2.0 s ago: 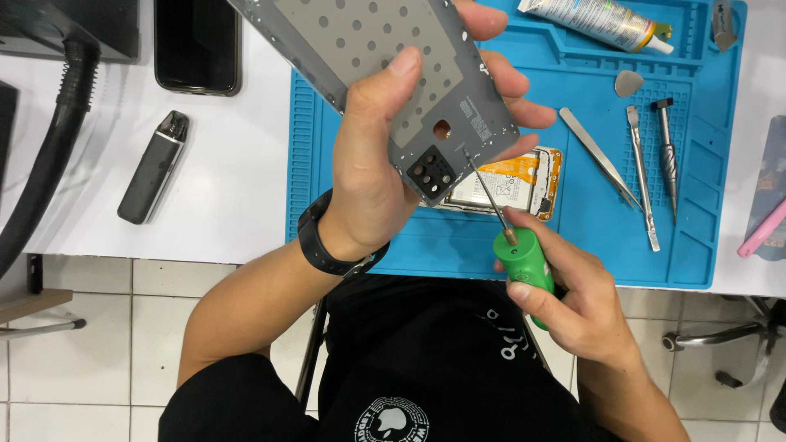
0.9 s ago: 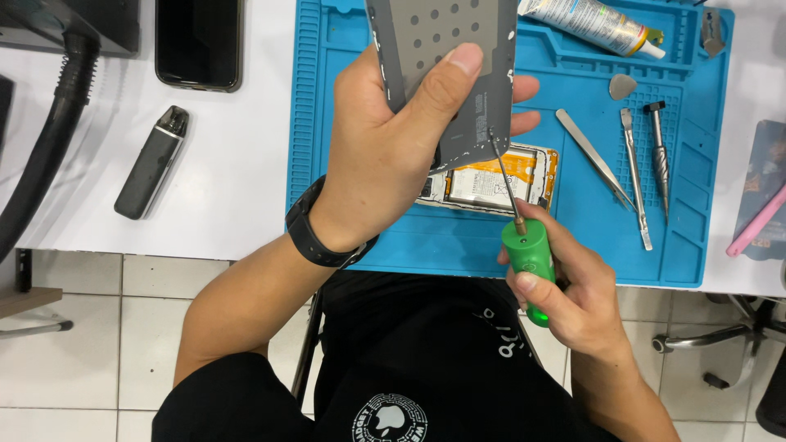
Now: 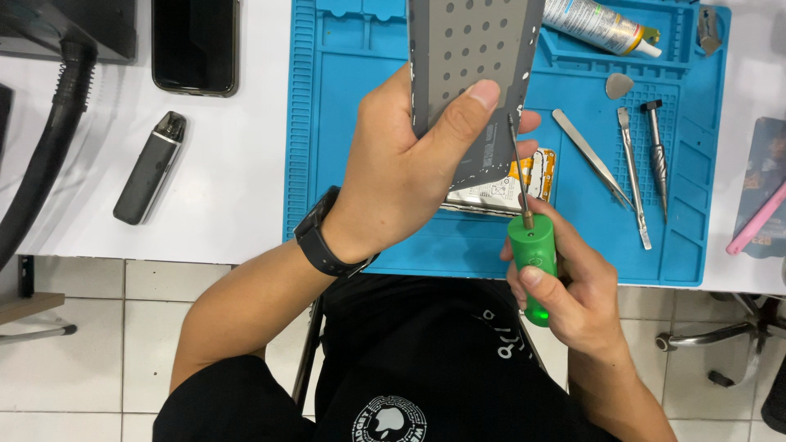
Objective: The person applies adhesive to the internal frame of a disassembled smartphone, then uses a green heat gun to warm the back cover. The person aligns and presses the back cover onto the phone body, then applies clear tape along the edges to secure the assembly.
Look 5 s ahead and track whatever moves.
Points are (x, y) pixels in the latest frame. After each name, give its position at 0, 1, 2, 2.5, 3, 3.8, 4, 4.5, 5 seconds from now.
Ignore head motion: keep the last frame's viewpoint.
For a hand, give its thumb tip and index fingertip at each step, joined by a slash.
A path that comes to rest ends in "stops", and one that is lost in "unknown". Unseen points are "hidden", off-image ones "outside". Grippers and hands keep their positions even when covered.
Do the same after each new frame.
phone back cover, white with gray inside: (473, 61) (490, 73) (519, 93) (530, 105) (551, 116) (555, 130) (551, 145) (557, 182) (429, 84)
green rotary tool with metal rod: (534, 262) (539, 258) (544, 257) (548, 255) (556, 255) (563, 252) (577, 253) (657, 247) (502, 277)
left hand: (494, 95)/(503, 88) (511, 117)/(533, 93) (520, 129)/(509, 152) (528, 141)/(545, 135) (541, 154)/(575, 135) (547, 169)/(572, 146) (550, 178)/(566, 153) (525, 170)/(564, 110) (479, 90)/(517, 35)
right hand: (527, 278)/(528, 207) (536, 274)/(538, 204) (542, 272)/(545, 202) (549, 265)/(546, 194) (557, 261)/(556, 190) (567, 260)/(571, 190) (591, 256)/(586, 190) (681, 256)/(637, 179) (501, 303)/(479, 211)

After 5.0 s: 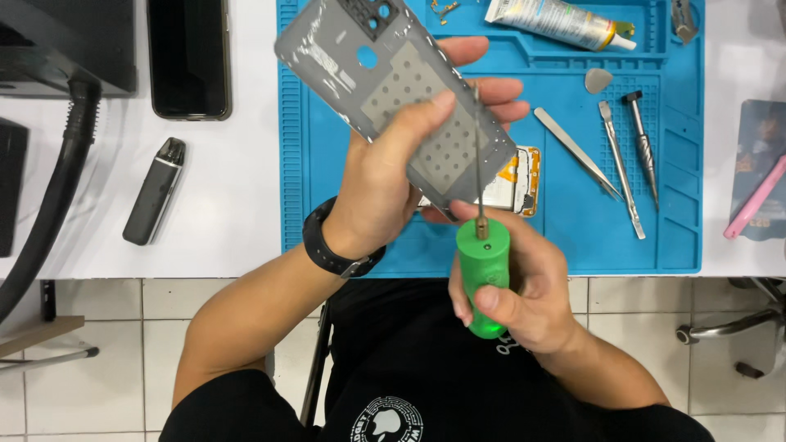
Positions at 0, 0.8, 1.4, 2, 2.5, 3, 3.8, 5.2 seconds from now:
phone back cover, white with gray inside: (399, 96) (369, 70) (361, 78) (359, 78) (361, 77) (366, 77) (360, 75) (372, 82)
green rotary tool with metal rod: (485, 273) (490, 281) (490, 276) (490, 276) (491, 273) (492, 271) (495, 266) (503, 268)
left hand: (443, 99)/(478, 45) (353, 49)/(462, 25) (342, 53)/(455, 31) (356, 59)/(449, 32) (369, 65)/(450, 30) (390, 75)/(455, 32) (377, 68)/(448, 31) (385, 73)/(447, 37)
right hand: (484, 297)/(462, 212) (470, 307)/(478, 234) (472, 302)/(480, 230) (472, 302)/(480, 232) (474, 299)/(481, 229) (475, 295)/(482, 226) (481, 290)/(487, 222) (488, 285)/(495, 218)

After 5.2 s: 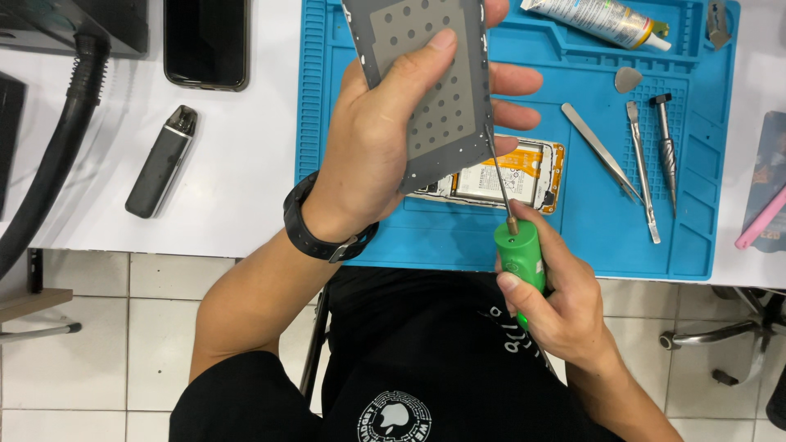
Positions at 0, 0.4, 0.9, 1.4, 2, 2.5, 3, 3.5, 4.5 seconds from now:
phone back cover, white with gray inside: (420, 59) (437, 66) (456, 72) (472, 78) (496, 88) (512, 96) (533, 107) (548, 122) (548, 116)
green rotary tool with metal rod: (522, 265) (523, 265) (526, 264) (528, 264) (534, 263) (537, 264) (543, 261) stops
left hand: (444, 48)/(501, 17) (466, 60)/(515, 36) (485, 78)/(526, 58) (499, 91)/(536, 69) (514, 102)/(546, 95) (526, 113)/(559, 108) (544, 138)/(572, 125) (558, 154)/(579, 157) (558, 156)/(579, 140)
right hand: (506, 282)/(516, 214) (509, 280)/(518, 212) (512, 279)/(520, 211) (515, 278)/(525, 211) (521, 275)/(532, 210) (523, 275)/(538, 211) (534, 271)/(545, 205) (542, 266)/(552, 199) (537, 270)/(546, 202)

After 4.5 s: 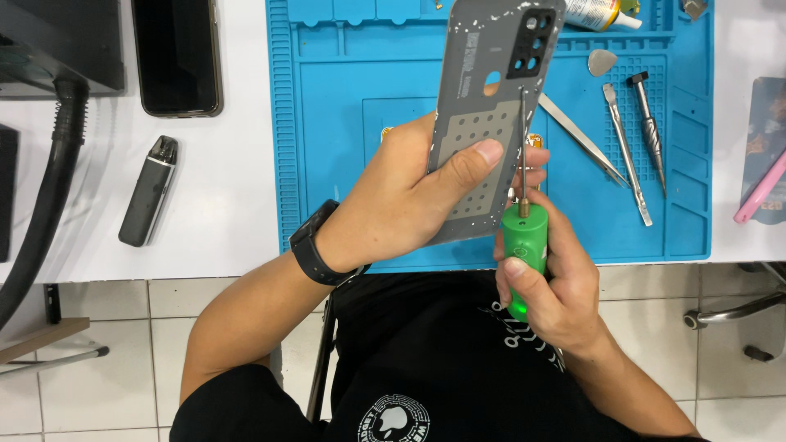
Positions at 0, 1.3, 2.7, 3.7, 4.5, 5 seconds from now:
phone back cover, white with gray inside: (491, 117) (507, 133) (492, 225) (354, 74) (336, 78) (329, 81)
green rotary tool with metal rod: (523, 255) (534, 253) (628, 253) (528, 259) (501, 272) (502, 265)
left hand: (498, 158)/(531, 136) (508, 169)/(542, 174) (519, 235)/(552, 184) (383, 80)/(436, 13) (343, 75)/(408, 20) (339, 76)/(408, 23)
right hand: (514, 266)/(521, 197) (526, 258)/(532, 191) (622, 283)/(592, 200) (506, 287)/(512, 203) (483, 300)/(482, 229) (486, 293)/(486, 222)

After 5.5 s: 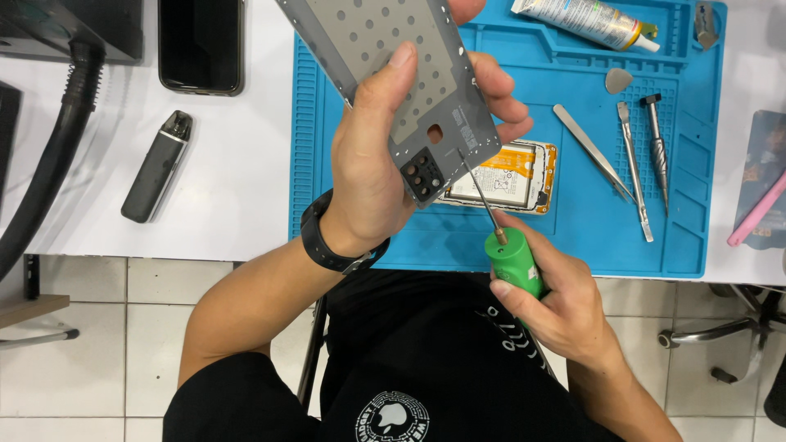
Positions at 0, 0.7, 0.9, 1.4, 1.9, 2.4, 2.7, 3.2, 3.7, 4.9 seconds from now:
phone back cover, white with gray inside: (393, 68) (396, 64) (395, 64) (394, 63) (394, 67) (421, 73) (428, 76) (435, 78) (449, 84) (502, 111)
green rotary tool with metal rod: (515, 266) (516, 265) (516, 265) (516, 265) (523, 263) (520, 264) (520, 263) (521, 262) (523, 262) (533, 263)
left hand: (408, 62)/(474, 19) (409, 53)/(484, 18) (409, 53)/(482, 20) (410, 52)/(487, 15) (418, 56)/(491, 24) (446, 72)/(511, 49) (456, 78)/(520, 58) (464, 82)/(525, 66) (476, 91)/(531, 72) (523, 136)/(558, 118)
right hand: (497, 290)/(501, 223) (496, 288)/(503, 222) (498, 288)/(504, 222) (497, 286)/(504, 222) (506, 281)/(511, 220) (502, 281)/(508, 223) (504, 279)/(509, 220) (505, 279)/(509, 220) (507, 276)/(513, 218) (523, 270)/(523, 213)

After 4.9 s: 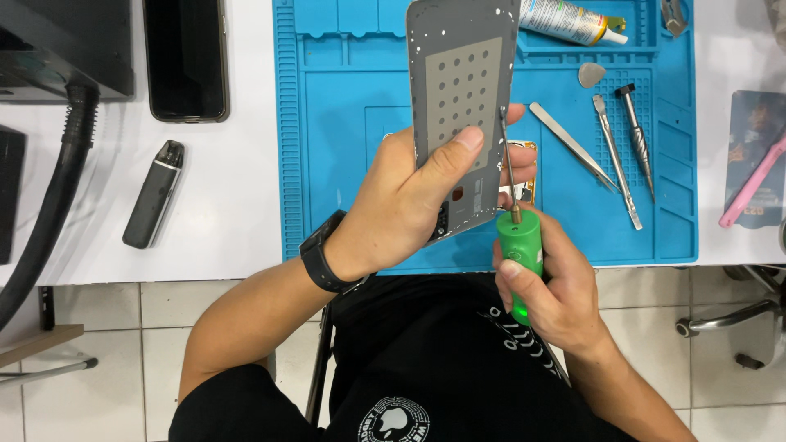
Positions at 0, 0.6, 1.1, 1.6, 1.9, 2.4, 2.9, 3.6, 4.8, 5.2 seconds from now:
phone back cover, white with gray inside: (462, 117) (455, 111) (440, 55) (509, 147) (502, 183) (489, 183) (468, 173) (453, 171) stops
green rotary tool with metal rod: (521, 259) (575, 259) (752, 146) (739, 144) (719, 161) stops
left hand: (479, 139)/(520, 118) (480, 135)/(519, 117) (475, 125)/(488, 66) (506, 204)/(513, 100) (494, 219)/(512, 120) (476, 226)/(487, 120) (422, 228)/(416, 125) (413, 231)/(401, 127) (395, 176)/(414, 155) (395, 181)/(406, 132)
right hand: (507, 267)/(504, 211) (567, 265)/(571, 198) (725, 156)/(782, 110) (725, 145)/outside (574, 256)/(622, 162) (520, 239)/(550, 164) (507, 224)/(528, 163) (495, 222)/(506, 156) (500, 219)/(507, 161) (504, 204)/(508, 163)

